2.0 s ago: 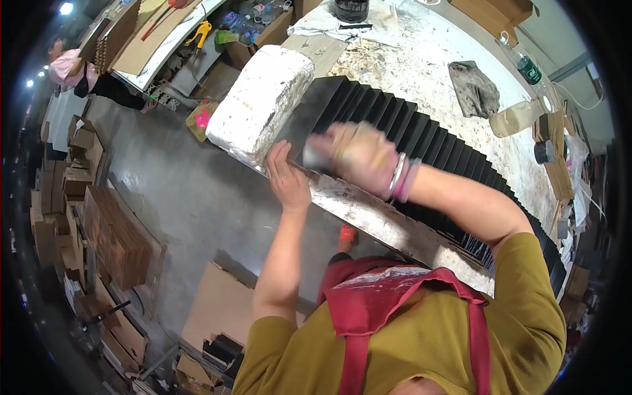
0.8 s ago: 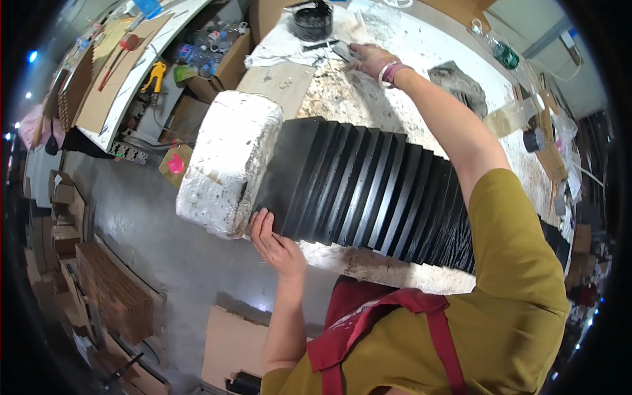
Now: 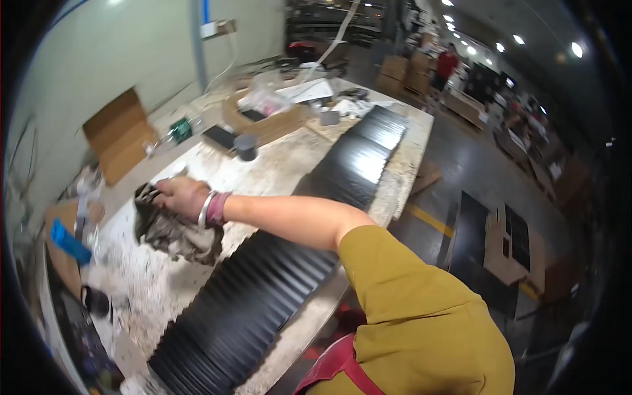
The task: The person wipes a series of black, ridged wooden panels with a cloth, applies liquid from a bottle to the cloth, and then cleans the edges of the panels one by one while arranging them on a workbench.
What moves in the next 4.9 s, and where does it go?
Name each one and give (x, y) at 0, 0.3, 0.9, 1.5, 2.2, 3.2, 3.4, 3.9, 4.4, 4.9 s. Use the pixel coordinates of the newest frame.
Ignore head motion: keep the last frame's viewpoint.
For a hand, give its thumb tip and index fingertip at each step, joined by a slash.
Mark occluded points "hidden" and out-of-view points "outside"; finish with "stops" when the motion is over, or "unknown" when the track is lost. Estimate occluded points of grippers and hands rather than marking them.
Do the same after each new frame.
stained grey cloth rag: (176, 229) (224, 210) (356, 237) (299, 317) (151, 352) (163, 350) (172, 350) (143, 326) (166, 365) (162, 363)
left hand: outside outside (304, 267)/(293, 256) (235, 385)/(214, 373) outside (224, 392)/outside (224, 389)/(193, 394) (223, 394)/outside (220, 385)/(194, 393) (219, 384)/(191, 392)
right hand: (169, 202)/(169, 195) (220, 179)/(204, 175) (411, 193)/(388, 183) (303, 298)/(282, 308) (160, 354)/(148, 350) (167, 341)/(148, 341) (168, 342)/(150, 340) (131, 331)/(130, 323) (177, 368)/(165, 369) (172, 366)/(157, 369)

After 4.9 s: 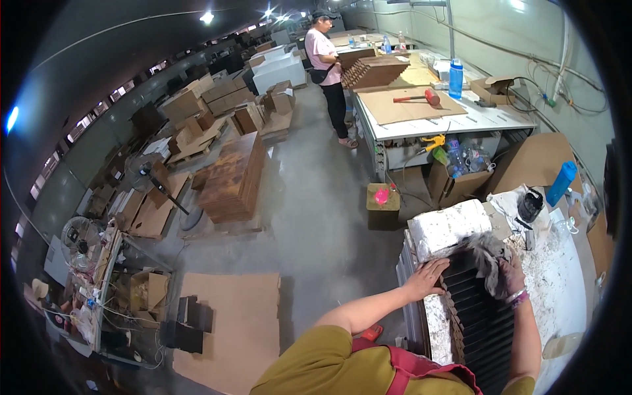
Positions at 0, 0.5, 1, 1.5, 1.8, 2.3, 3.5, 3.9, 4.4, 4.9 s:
stained grey cloth rag: (488, 259) (504, 257) (503, 268) (506, 279) (469, 306) (505, 292) (535, 303) (532, 304) (541, 348) (518, 319)
left hand: (442, 292)/(447, 263) (435, 289)/(445, 260) (435, 289)/(445, 261) (437, 290)/(446, 261) (435, 288)/(444, 260) (433, 288)/(443, 255) (480, 336)/(492, 329) (467, 333)/(479, 330) (492, 317)/(502, 317) (526, 301)/(526, 300)
right hand: (488, 271)/(487, 253) (499, 261)/(500, 247) (494, 278)/(493, 266) (508, 282)/(513, 269) (472, 324)/(465, 312) (498, 299)/(510, 280) (523, 329)/(532, 314) (523, 311)/(521, 301) (547, 355)/(559, 344) (518, 343)/(527, 339)

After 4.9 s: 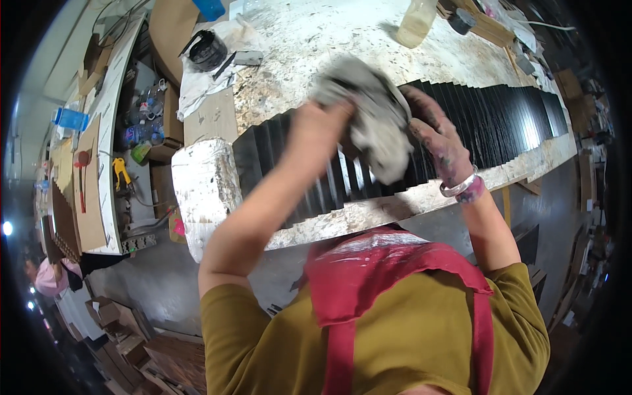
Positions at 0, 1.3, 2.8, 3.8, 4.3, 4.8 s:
stained grey cloth rag: (367, 114) (448, 93) (389, 66) (367, 134) (400, 116) (400, 131)
left hand: (342, 98)/(338, 94) (257, 61)/(258, 48) (381, 52)/(371, 29) (370, 131)/(384, 104) (375, 124)/(386, 103) (371, 124)/(385, 104)
right hand: (411, 124)/(404, 97) (412, 131)/(421, 98) (417, 75)/(417, 41) (378, 143)/(380, 109) (411, 146)/(405, 125) (415, 146)/(413, 138)

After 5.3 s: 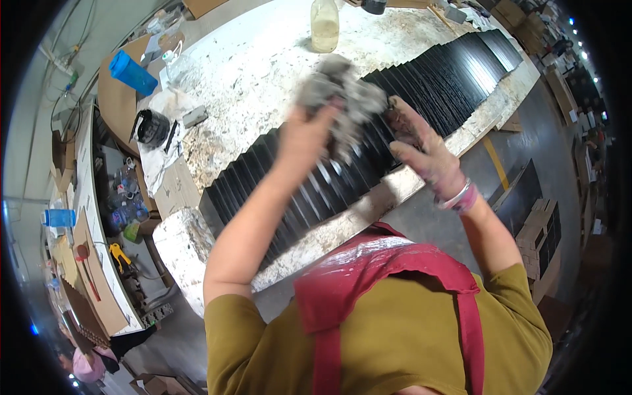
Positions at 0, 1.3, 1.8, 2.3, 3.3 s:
stained grey cloth rag: (341, 101) (347, 113) (393, 100) (453, 148) (400, 75)
left hand: (342, 108)/(322, 79) (343, 109)/(342, 84) (350, 113)/(352, 91) (422, 150)/(422, 108) (400, 70)/(399, 59)
right hand: (391, 151)/(396, 103) (376, 136)/(375, 115) (411, 101)/(403, 78) (463, 148)/(452, 133) (397, 147)/(408, 109)

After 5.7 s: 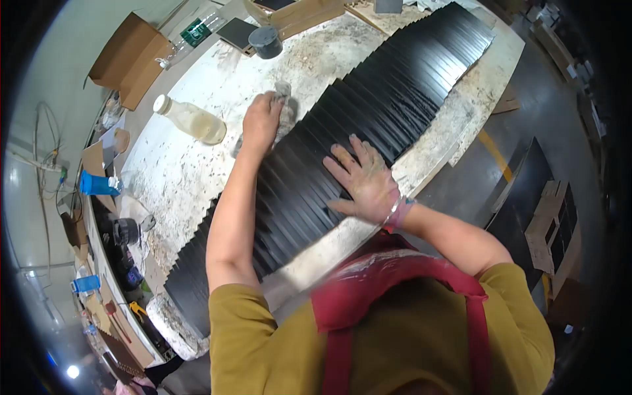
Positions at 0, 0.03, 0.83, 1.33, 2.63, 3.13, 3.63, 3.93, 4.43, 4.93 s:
stained grey cloth rag: (279, 114) (288, 105) (391, 101) (439, 119) (377, 77) (349, 51) (421, 44) (436, 157) (411, 134) (424, 92)
left hand: (301, 112)/(297, 102) (304, 99)/(301, 92) (332, 108)/(330, 83) (342, 130)/(342, 103) (369, 69)/(359, 55) (344, 45)/(340, 47) (377, 59)/(378, 46) (384, 93)/(384, 72) (372, 98)/(376, 75) (378, 80)/(377, 59)
right hand: (336, 200)/(336, 157) (338, 200)/(338, 157) (386, 114)/(380, 93) (437, 142)/(439, 117) (375, 137)/(387, 100) (370, 138)/(381, 100) (419, 60)/(418, 43) (449, 166)/(442, 155) (441, 160)/(428, 148) (430, 111)/(423, 112)

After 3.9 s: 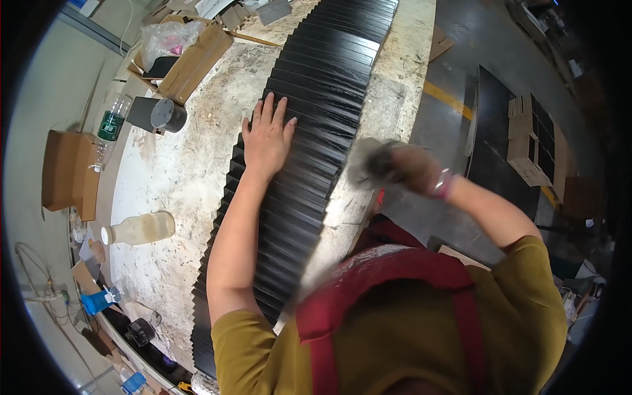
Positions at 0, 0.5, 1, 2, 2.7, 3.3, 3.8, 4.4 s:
stained grey cloth rag: (373, 165) (339, 151) (335, 96) (261, 57) (334, 6) (380, 25) (403, 46) (317, 37)
left hand: (293, 121)/(284, 98) (283, 131)/(278, 103) (283, 107)/(273, 85) (271, 60)/(262, 59) (310, 16)/(305, 7) (309, 61)/(298, 44) (354, 47)/(336, 25) (314, 26)/(308, 18)
right hand: (391, 168)/(380, 161) (382, 162)/(363, 156) (350, 115)/(342, 119) (332, 98)/(325, 60) (341, 4)/(335, 3) (390, 28)/(379, 20) (412, 68)/(394, 57) (355, 58)/(343, 34)

